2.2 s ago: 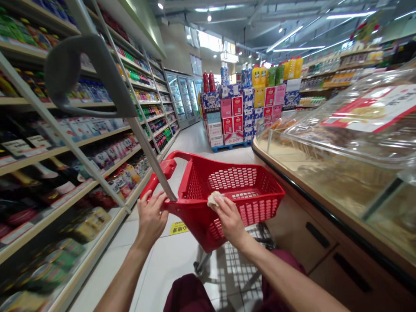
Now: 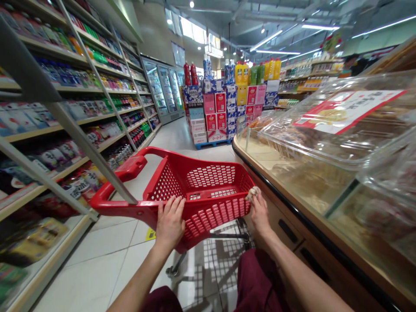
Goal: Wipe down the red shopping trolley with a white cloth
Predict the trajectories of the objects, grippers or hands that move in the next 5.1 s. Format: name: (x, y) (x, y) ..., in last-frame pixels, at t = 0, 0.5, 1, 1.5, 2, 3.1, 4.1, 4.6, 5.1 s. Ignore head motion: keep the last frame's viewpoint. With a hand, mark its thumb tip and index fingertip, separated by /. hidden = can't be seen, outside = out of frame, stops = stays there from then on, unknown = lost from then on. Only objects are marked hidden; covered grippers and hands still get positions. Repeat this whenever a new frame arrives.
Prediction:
red shopping trolley: (192, 197) (194, 199) (192, 197) (193, 202) (190, 205) (194, 205) (188, 203) stops
white cloth: (254, 194) (245, 219) (224, 203) (210, 219) (197, 222) (148, 230) (219, 195) (229, 197) (245, 195)
left hand: (181, 217)/(187, 200) (181, 220)/(188, 200) (180, 220)/(186, 201) (172, 221)/(176, 200) (154, 227)/(162, 205) (115, 230)/(125, 203) (160, 218)/(166, 201) (174, 216)/(180, 200) (180, 221)/(183, 201)
right hand: (257, 210)/(252, 198) (249, 221)/(241, 208) (233, 222)/(223, 208) (219, 228)/(206, 218) (203, 230)/(190, 220) (149, 241)/(134, 235) (221, 192)/(214, 191) (238, 205)/(227, 196) (249, 204)/(240, 194)

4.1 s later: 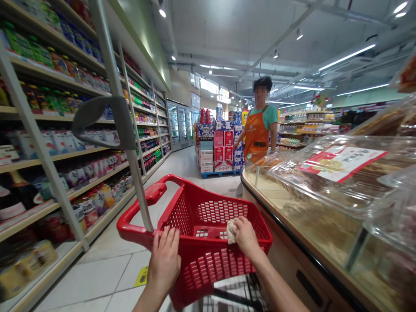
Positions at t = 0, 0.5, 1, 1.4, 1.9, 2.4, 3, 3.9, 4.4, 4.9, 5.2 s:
white cloth: (231, 231) (241, 234) (258, 233) (245, 234) (250, 233) (255, 232) (232, 235) (201, 234) (180, 234) (166, 229) (195, 234)
left hand: (175, 250)/(182, 231) (189, 250)/(195, 232) (193, 256)/(197, 234) (196, 258)/(197, 233) (197, 258)/(198, 233) (198, 260)/(198, 235) (198, 262)/(199, 236) (195, 240)/(199, 237) (177, 240)/(185, 228) (168, 237)/(173, 224) (189, 242)/(195, 230)
right hand: (234, 227)/(227, 225) (251, 244)/(239, 232) (262, 244)/(252, 231) (255, 245)/(243, 232) unknown

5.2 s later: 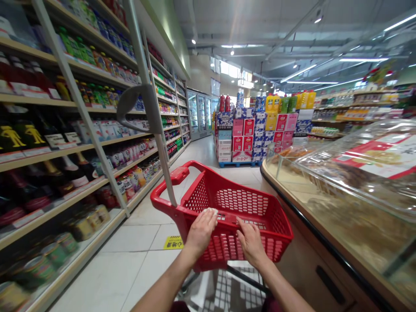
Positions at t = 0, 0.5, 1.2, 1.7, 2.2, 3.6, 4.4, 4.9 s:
red shopping trolley: (226, 218) (223, 215) (224, 216) (224, 217) (226, 216) (221, 219) (217, 216) (216, 215)
white cloth: (212, 213) (205, 210) (219, 218) (201, 209) (195, 205) (207, 219) (279, 231) (258, 225)
left hand: (206, 219)/(212, 210) (201, 217)/(208, 209) (209, 221)/(215, 213) (202, 217)/(206, 207) (198, 213)/(201, 204) (199, 215)/(203, 214) stops
right hand: (238, 231)/(235, 217) (239, 231)/(235, 217) (239, 231)/(235, 217) (239, 233)/(235, 219) (238, 233)/(235, 219) (214, 227)/(206, 216) (276, 241)/(269, 228) (262, 237)/(256, 224)

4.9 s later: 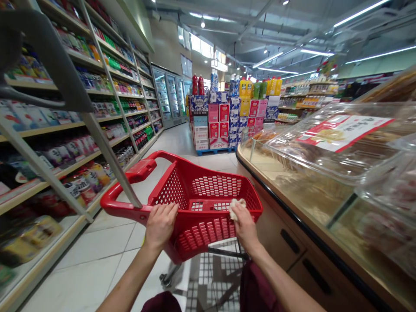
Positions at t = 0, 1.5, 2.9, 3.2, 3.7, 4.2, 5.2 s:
red shopping trolley: (194, 206) (194, 203) (184, 222) (190, 235) (190, 248) (193, 244) (161, 262)
white cloth: (236, 208) (179, 205) (163, 228) (182, 248) (225, 240) (196, 237) (141, 231)
left hand: (174, 213)/(180, 205) (143, 214)/(149, 213) (160, 242)/(162, 238) (155, 240)/(162, 228) (164, 224)/(162, 207) (214, 223)/(215, 200) (154, 239)/(160, 226)
right hand: (240, 219)/(233, 208) (190, 212)/(181, 203) (179, 243)/(158, 241) (191, 258)/(167, 250) (237, 256)/(207, 246) (226, 205)/(220, 181) (215, 219)/(213, 195)

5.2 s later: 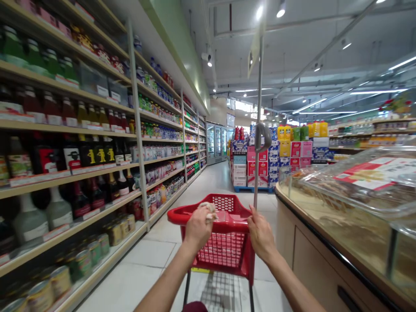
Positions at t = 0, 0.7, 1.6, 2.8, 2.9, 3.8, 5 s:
white cloth: (209, 211) (235, 217) (239, 212) (216, 210) (214, 210) (210, 213) (203, 217)
left hand: (215, 217)/(217, 213) (242, 220)/(243, 214) (245, 221)/(248, 213) unknown
right hand: (251, 218)/(250, 205) (260, 219)/(259, 206) (266, 220)/(264, 207) unknown

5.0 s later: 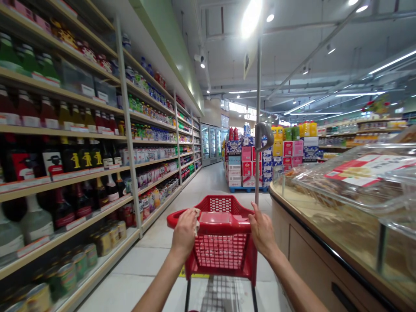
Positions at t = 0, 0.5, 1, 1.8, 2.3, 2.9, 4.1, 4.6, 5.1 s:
red shopping trolley: (218, 232) (220, 234) (221, 234) (225, 235) (230, 235) (229, 233) (230, 234) (243, 225) (244, 235)
white cloth: (196, 222) (233, 225) (231, 224) (228, 221) (210, 218) (242, 225) (232, 224) (238, 224) (244, 223)
left hand: (205, 219)/(210, 211) (223, 222)/(229, 215) (225, 224)/(230, 216) (230, 222)/(231, 213) (216, 218)/(220, 211) (233, 224)/(238, 217) (226, 227)/(233, 217) unknown
right hand: (251, 216)/(250, 202) (255, 218)/(254, 204) (257, 219)/(255, 204) (251, 219)/(242, 221) (254, 218)/(247, 222) (259, 217)/(253, 224) (260, 218)/(253, 223) (259, 212)/(259, 221) (271, 213)/(266, 219)

